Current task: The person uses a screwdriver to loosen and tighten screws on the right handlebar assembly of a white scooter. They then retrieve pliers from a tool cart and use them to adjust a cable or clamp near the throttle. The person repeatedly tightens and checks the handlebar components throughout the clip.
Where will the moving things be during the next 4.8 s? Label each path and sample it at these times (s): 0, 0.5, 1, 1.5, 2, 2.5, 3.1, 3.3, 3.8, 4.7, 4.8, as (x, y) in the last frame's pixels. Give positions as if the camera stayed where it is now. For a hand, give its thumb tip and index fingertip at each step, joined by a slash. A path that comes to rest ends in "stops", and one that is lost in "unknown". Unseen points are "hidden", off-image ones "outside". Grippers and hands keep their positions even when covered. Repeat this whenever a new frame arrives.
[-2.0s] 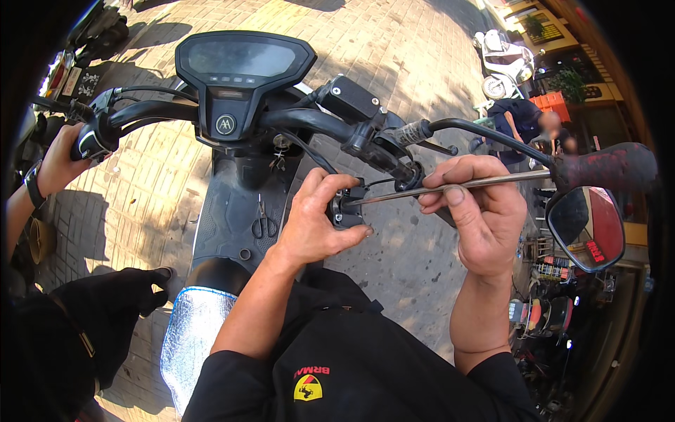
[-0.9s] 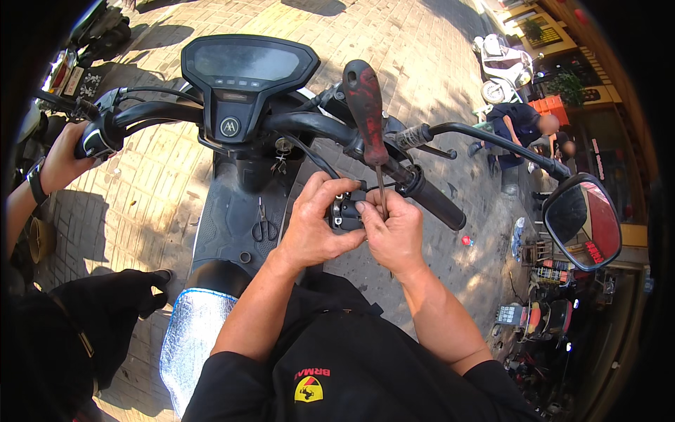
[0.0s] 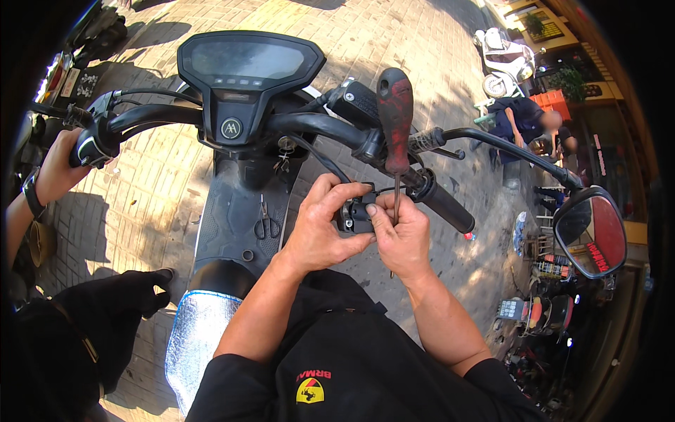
long screwdriver with red and black handle: (397, 171) (503, 213) (563, 234) (546, 206) (541, 201) (539, 198) (542, 187) (544, 190) (547, 194) (539, 189) (536, 189)
black handlebar switch housing: (356, 213) (354, 212) (357, 208) (356, 208) (355, 209) (355, 206) (356, 204) (357, 203) stops
right hand: (370, 207)/(375, 209) (435, 220)/(419, 214) (517, 225)/(488, 189) (491, 201)/(464, 172) (454, 201)/(445, 190) (452, 197)/(447, 188) (450, 188)/(452, 184) (457, 190)/(454, 179) (464, 189)/(457, 179) (440, 192)/(440, 183) (431, 195)/(435, 187)

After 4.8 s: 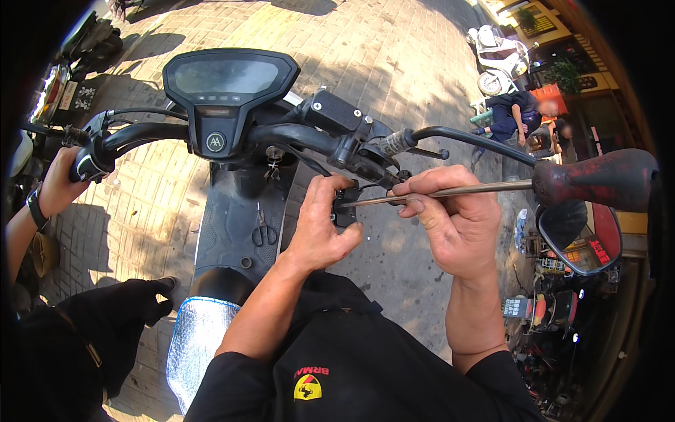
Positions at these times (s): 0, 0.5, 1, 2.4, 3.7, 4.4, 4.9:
long screwdriver with red and black handle: (519, 185) (514, 175) (507, 155) (482, 244) (366, 189) (368, 197) (370, 193)
black handlebar switch housing: (345, 205) (347, 194) (346, 192) (338, 183) (328, 192) stops
left hand: (351, 225)/(347, 185) (348, 207)/(347, 179) (345, 199)/(349, 176) (342, 190)/(336, 161) (316, 182)/(324, 167) (319, 188)/(317, 162) (325, 183)/(316, 154)
right hand: (408, 197)/(412, 189) (394, 195)/(393, 183) (386, 181)/(388, 175) (429, 243)/(414, 237) (341, 180)/(342, 176) (340, 182)/(345, 177) (337, 186)/(346, 177)

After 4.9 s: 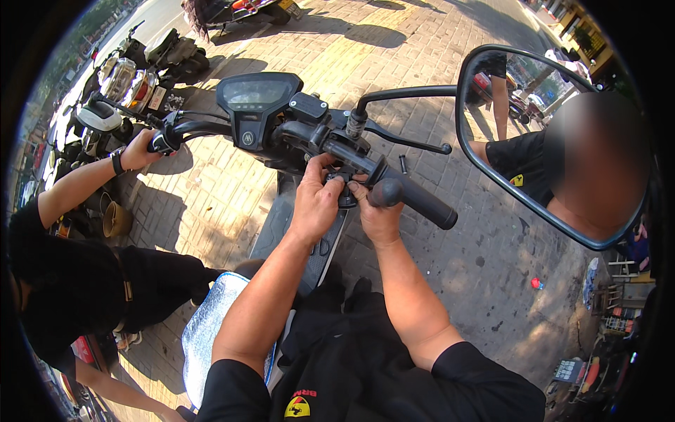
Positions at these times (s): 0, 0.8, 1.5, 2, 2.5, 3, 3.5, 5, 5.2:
long screwdriver with red and black handle: (383, 194) (390, 199) (392, 201) (437, 241) (401, 94) (360, 71) (275, 44) stops
black handlebar switch housing: (341, 188) (344, 187) (346, 187) (351, 185) (353, 187) (353, 185) (351, 182) stops
left hand: (337, 179)/(334, 156) (340, 176)/(341, 164) (347, 172)/(348, 160) (349, 171)/(351, 159) (349, 169)/(354, 159) (347, 169)/(355, 157) (347, 164)/(354, 157) (347, 159)/(353, 154) (347, 158)/(352, 153)
right hand: (350, 184)/(359, 177) (360, 182)/(365, 184) (361, 188)/(369, 184) (420, 237)/(423, 176) outside outside unknown

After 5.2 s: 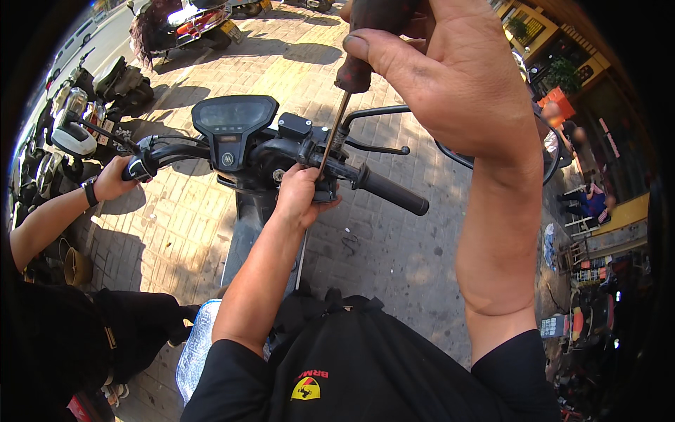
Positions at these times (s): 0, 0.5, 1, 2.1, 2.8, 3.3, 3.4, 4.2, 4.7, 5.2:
long screwdriver with red and black handle: (353, 78) (353, 76) (384, 114) (419, 216) (340, 222) (336, 222) (336, 222) (323, 219) (328, 223) (325, 225)
black handlebar switch housing: (325, 188) (324, 188) (321, 186) (317, 173) (305, 172) stops
left hand: (319, 170)/(323, 165) (318, 171)/(322, 166) (313, 173)/(324, 169) (294, 152)/(316, 167) (283, 148)/(314, 164) (282, 149)/(317, 164) (279, 149)/(314, 163) (281, 146)/(308, 162) (285, 145)/(310, 156) (289, 148)/(318, 159)
right hand: (374, 33)/outside (359, 20)/outside outside (396, 203)/(406, 187) (329, 192)/(328, 192) (325, 189)/(324, 186) (326, 187)/(325, 183) (319, 180)/(322, 174) (320, 189)/(323, 177) (311, 187)/(316, 176)

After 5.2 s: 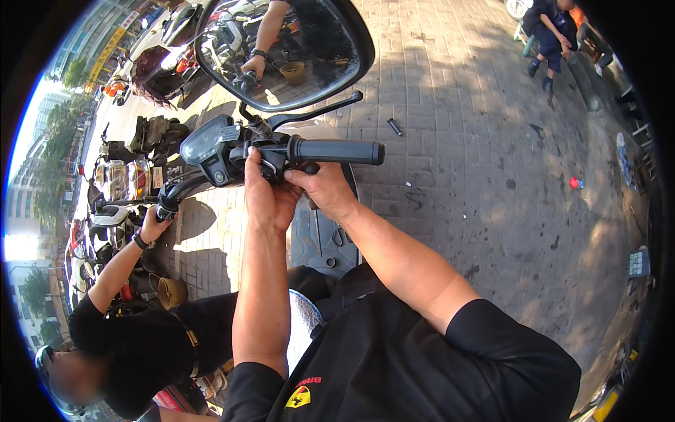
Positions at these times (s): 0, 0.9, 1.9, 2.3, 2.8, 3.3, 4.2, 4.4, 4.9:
long screwdriver with red and black handle: (314, 204) hidden (383, 182) (403, 168) (402, 158) (383, 161) (346, 167) (347, 174) (350, 179)
black handlebar switch housing: (272, 164) (278, 156) (284, 156) (287, 154) (291, 151) (283, 165) (269, 192) (270, 194) (276, 188)
left hand: (249, 150)/(284, 146) (253, 148)/(283, 149) (262, 155)/(285, 149) (267, 151)/(284, 144) (272, 153)/(286, 141) (259, 157)/(270, 147) (242, 198)/(263, 183) (240, 203)/(267, 185) (242, 198)/(269, 181)
right hand: (287, 174)/(287, 162) (305, 158)/(305, 151) (398, 139)/(370, 138) (395, 146)/(383, 133) (384, 150)/(377, 136) (355, 165)/(347, 154) (335, 175)/(292, 169) (344, 183)/(293, 175) (342, 187)/(293, 182)

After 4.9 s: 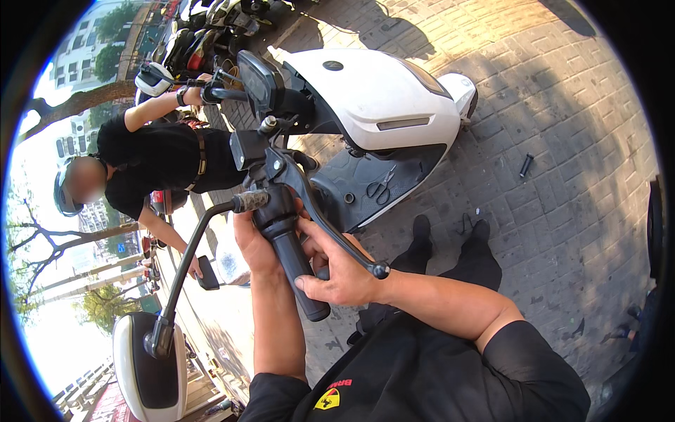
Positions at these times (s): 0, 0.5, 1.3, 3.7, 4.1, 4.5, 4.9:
long screwdriver with red and black handle: (322, 274) (324, 288) (332, 309) hidden hidden hidden (476, 226)
black handlebar switch housing: (274, 209) (274, 216) (275, 223) (256, 227) (251, 219) hidden hidden
left hand: (235, 202)/(279, 189) (236, 212)/(278, 198) (241, 234)/(289, 212) (229, 257)/(244, 200) (222, 240)/(251, 189) (205, 243)/(225, 205) (234, 246)/(228, 198)
right hand: (300, 282)/(292, 217) (305, 287)/(299, 216) (304, 295)/(301, 230) unknown

